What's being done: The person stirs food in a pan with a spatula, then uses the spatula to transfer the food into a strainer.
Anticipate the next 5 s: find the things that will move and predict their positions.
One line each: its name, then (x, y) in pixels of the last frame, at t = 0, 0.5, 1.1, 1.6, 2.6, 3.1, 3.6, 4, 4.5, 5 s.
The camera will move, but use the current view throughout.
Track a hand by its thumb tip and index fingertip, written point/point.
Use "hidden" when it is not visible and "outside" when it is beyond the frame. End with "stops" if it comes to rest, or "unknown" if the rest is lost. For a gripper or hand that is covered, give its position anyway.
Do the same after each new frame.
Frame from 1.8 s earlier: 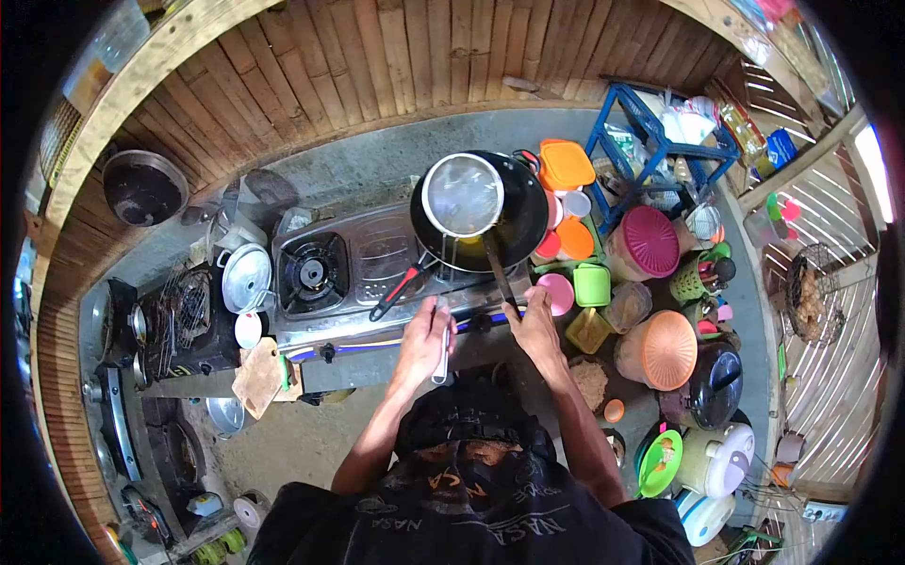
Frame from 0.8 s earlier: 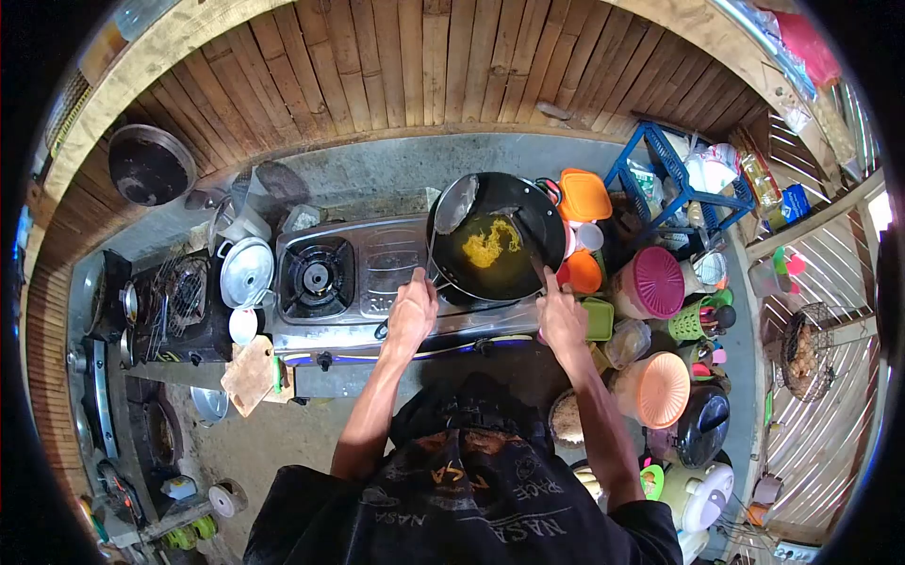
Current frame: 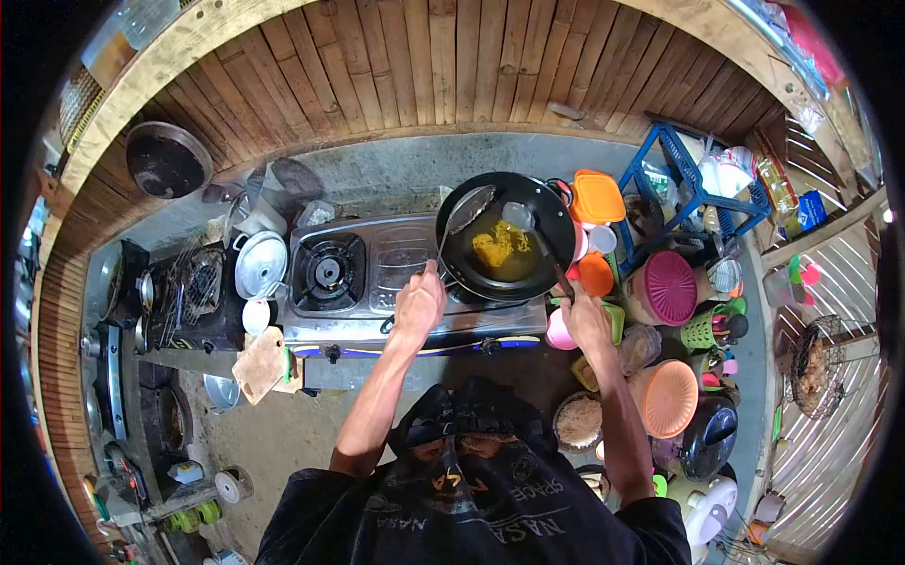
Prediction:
metal mesh strainer: (467, 213) (461, 208) (461, 209) (463, 209) (451, 215) (471, 219) (486, 229) (482, 224) (475, 225) (456, 215)
metal spatula with dark handle: (540, 244) (553, 247) (524, 249) (547, 248) (504, 279) (546, 258) (537, 248) (534, 249) (514, 250) (541, 245)
yellow fried food bits: (499, 246) (495, 244) (490, 248) (490, 246) (484, 249) (492, 259) stops
left hand: (436, 275)/(431, 265) (432, 276)/(424, 266) (429, 279)/(425, 277) (430, 277)/(424, 277) (420, 282)/(416, 282) (438, 279)/(435, 277) (458, 289)/(468, 294) (452, 285)/(461, 290) (446, 284)/(455, 291) (426, 277)/(432, 285)
right hand: (566, 297)/(573, 275) (578, 290)/(585, 280) (559, 291)/(564, 276) (573, 291)/(580, 279) (545, 295)/(552, 312) (588, 300)/(588, 291) (570, 300)/(569, 272) (566, 304)/(566, 277) (555, 319)/(551, 292) (567, 285)/(568, 268)

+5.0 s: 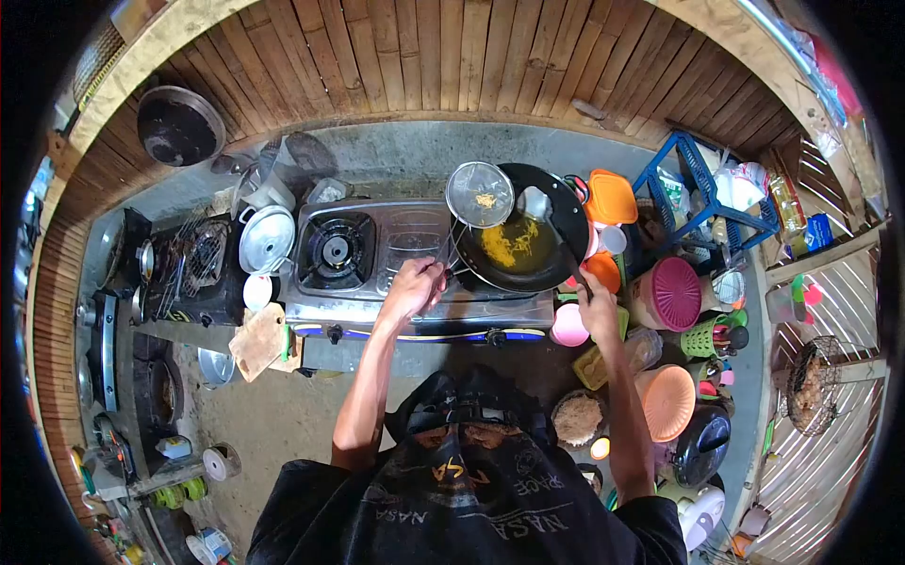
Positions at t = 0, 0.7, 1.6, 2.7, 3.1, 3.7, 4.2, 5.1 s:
metal mesh strainer: (477, 201) (463, 200) (467, 199) (495, 208) (482, 211) (474, 209) (483, 211) (488, 205)
metal spatula with dark handle: (557, 239) (533, 269) (561, 249) (555, 237) (576, 233) (549, 261) (540, 274) (585, 244)
right hand: (580, 281)/(581, 264) (578, 300)/(574, 282) (618, 266)/(612, 259) (590, 296)/(593, 270) (603, 280)/(605, 265) (597, 295)/(596, 281) (591, 283)/(587, 276) (646, 268)/(643, 260)

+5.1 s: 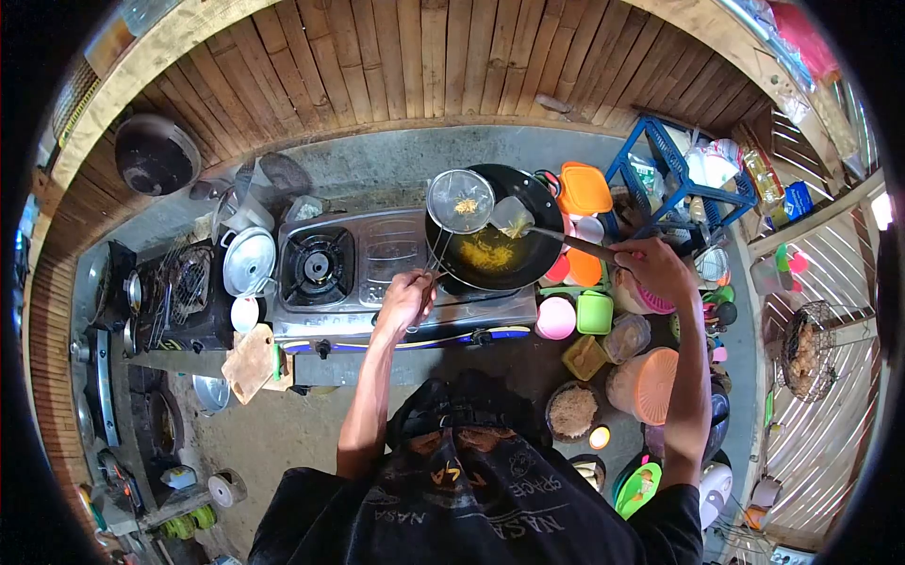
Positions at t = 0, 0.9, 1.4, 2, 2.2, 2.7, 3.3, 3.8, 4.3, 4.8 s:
metal mesh strainer: (458, 208) (459, 221) (445, 210) (448, 215) (452, 217) (445, 219) (458, 226) (451, 208) (463, 203) (458, 212)
metal spatula with dark handle: (557, 236) (537, 215) (549, 250) (550, 255) (539, 257) (510, 251) (512, 217) (547, 227) (532, 256) (521, 241)
yellow fried food bits: (489, 251) (482, 253) (482, 253) (483, 251) (483, 254) (465, 239) (469, 234) (467, 214) (475, 208) (469, 218)
left hand: (430, 272)/(439, 276) (430, 279)/(439, 286) (415, 267)/(418, 282) (411, 259)/(405, 260) (413, 259)/(402, 256) (408, 260)/(397, 255) (417, 266)/(413, 278) (412, 257)/(410, 272) (424, 255)/(422, 270) (420, 262)/(420, 277)
right hand: (620, 254)/(617, 246) (586, 276)/(586, 255) (588, 287)/(589, 271) (592, 270)/(591, 258) (573, 255)/(575, 249) (555, 240)/(554, 241) (558, 253)/(555, 231) (590, 263)/(591, 253) (583, 285)/(584, 280) (575, 286)/(575, 267)

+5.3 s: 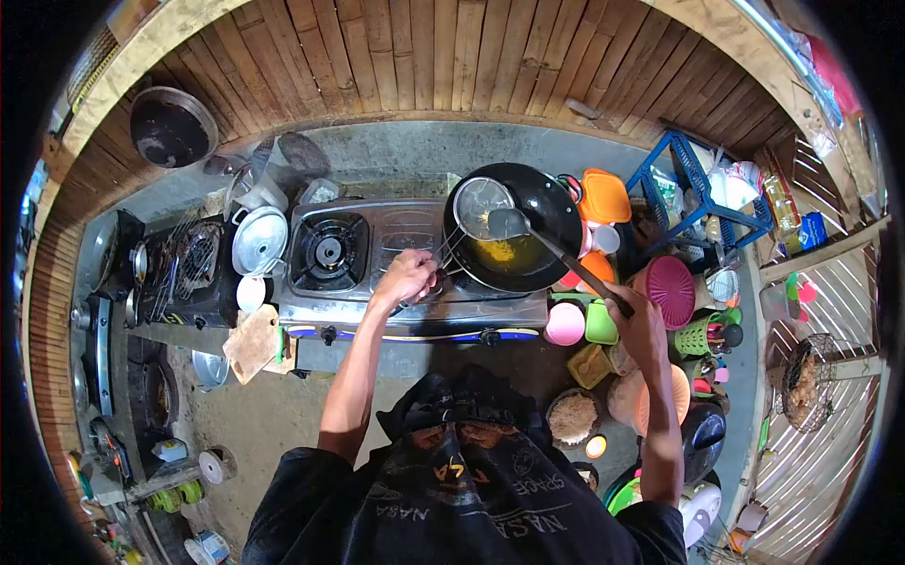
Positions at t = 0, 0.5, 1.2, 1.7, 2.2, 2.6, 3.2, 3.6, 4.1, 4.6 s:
metal mesh strainer: (478, 215) (480, 217) (470, 196) (467, 197) (480, 202) (472, 203) (470, 201) (489, 219) (495, 218) (479, 214)
metal spatula with dark handle: (549, 246) (553, 242) (532, 245) (561, 241) (541, 258) (531, 275) (553, 261) (564, 229) (554, 230) (579, 222)
yellow fried food bits: (485, 219) (488, 220) (484, 200) (482, 200) (492, 206) (486, 205) (484, 203) (505, 223) (507, 221) (487, 215)
left hand: (435, 261)/(432, 275) (435, 261)/(433, 275) (425, 249)/(430, 256) (424, 251)/(430, 259) (436, 254)/(436, 265) (431, 256)/(432, 267) (428, 255)/(432, 264) (453, 265)/(453, 278) (453, 266)/(453, 280) (439, 262)/(439, 275)
right hand: (610, 300)/(611, 281) (605, 290)/(607, 272) (572, 280)/(575, 265) (612, 279)/(612, 263) (581, 294)/(581, 278) (580, 291)/(576, 281) (611, 274)/(609, 269) (624, 257)/(624, 246) (597, 278)/(596, 256) (615, 278)/(620, 262)

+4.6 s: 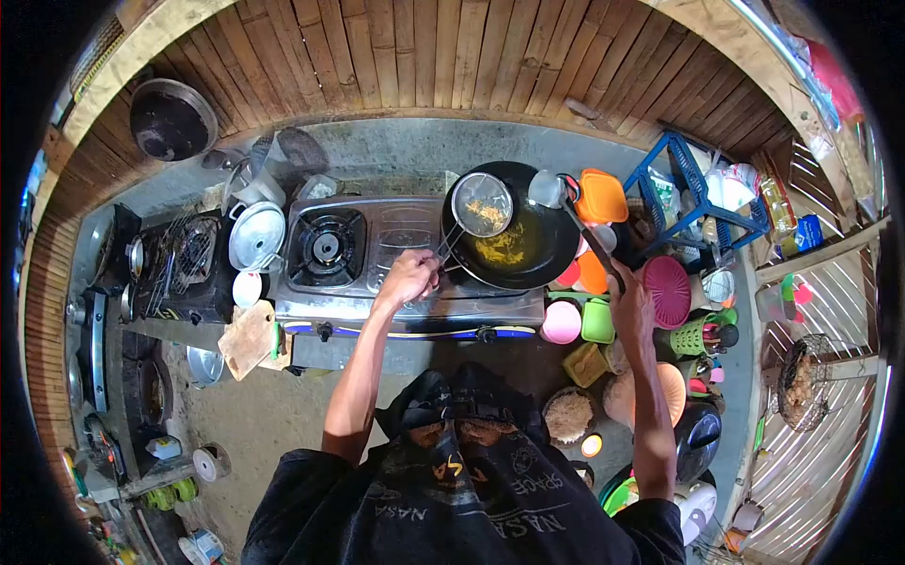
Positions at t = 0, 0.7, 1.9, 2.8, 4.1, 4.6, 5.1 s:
metal mesh strainer: (478, 210) (466, 195) (486, 197) (472, 194) (495, 217) (478, 201) (472, 196)
metal spatula with dark handle: (577, 220) (543, 230) (549, 250) (529, 268) (556, 219) (563, 237) (529, 258)
yellow fried food bits: (485, 212) (474, 196) (494, 197) (482, 195) (503, 219) (483, 204) (479, 198)
left hand: (438, 258)/(437, 271) (421, 248)/(424, 260) (438, 249)/(440, 263) (429, 249)/(430, 264) (451, 264)/(450, 280) (435, 252)/(436, 269) (430, 251)/(433, 260)
right hand: (612, 276)/(617, 260) (581, 267)/(583, 254) (588, 282)/(585, 266) (584, 284)/(580, 275) (609, 286)/(608, 262) (597, 281)/(599, 265) (572, 295)/(571, 278)

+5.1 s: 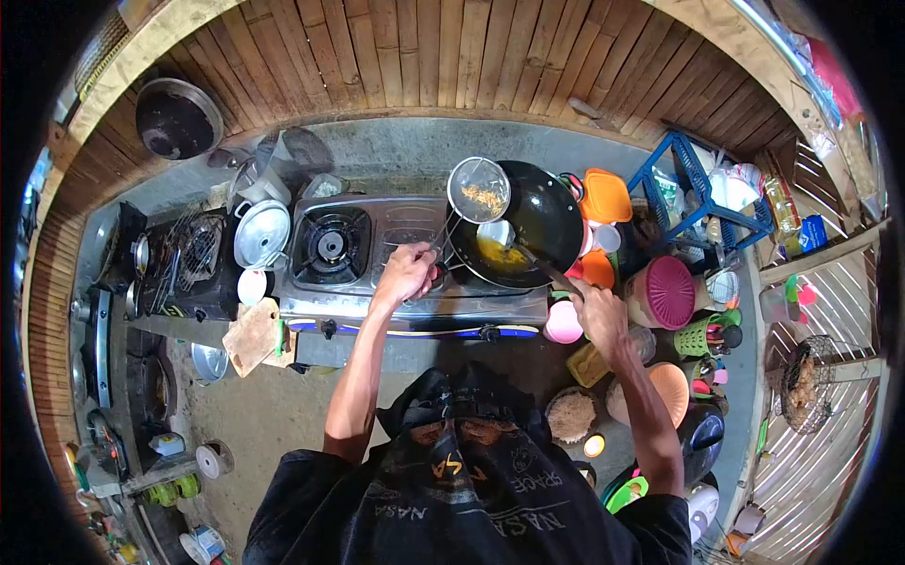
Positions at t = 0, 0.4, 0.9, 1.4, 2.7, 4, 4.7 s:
metal mesh strainer: (475, 195) (485, 198) (481, 197) (499, 217) (482, 205) (477, 208) (500, 223)
metal spatula with dark handle: (532, 257) (535, 272) (551, 266) (570, 230) (573, 241) (540, 271) (568, 223)
yellow fried food bits: (482, 196) (490, 199) (488, 199) (509, 220) (489, 207) (485, 208) (509, 225)
left hand: (433, 249)/(436, 258) (441, 248)/(441, 266) (439, 248)/(439, 266) (458, 264)/(458, 279) (440, 255)/(439, 272) (436, 259)/(437, 274) (458, 267)/(456, 283)
right hand: (575, 294)/(574, 277) (583, 291)/(580, 280) (608, 281)/(608, 278) (626, 260)/(625, 250) (607, 277)/(611, 262) (598, 282)/(600, 275) (623, 260)/(623, 245)

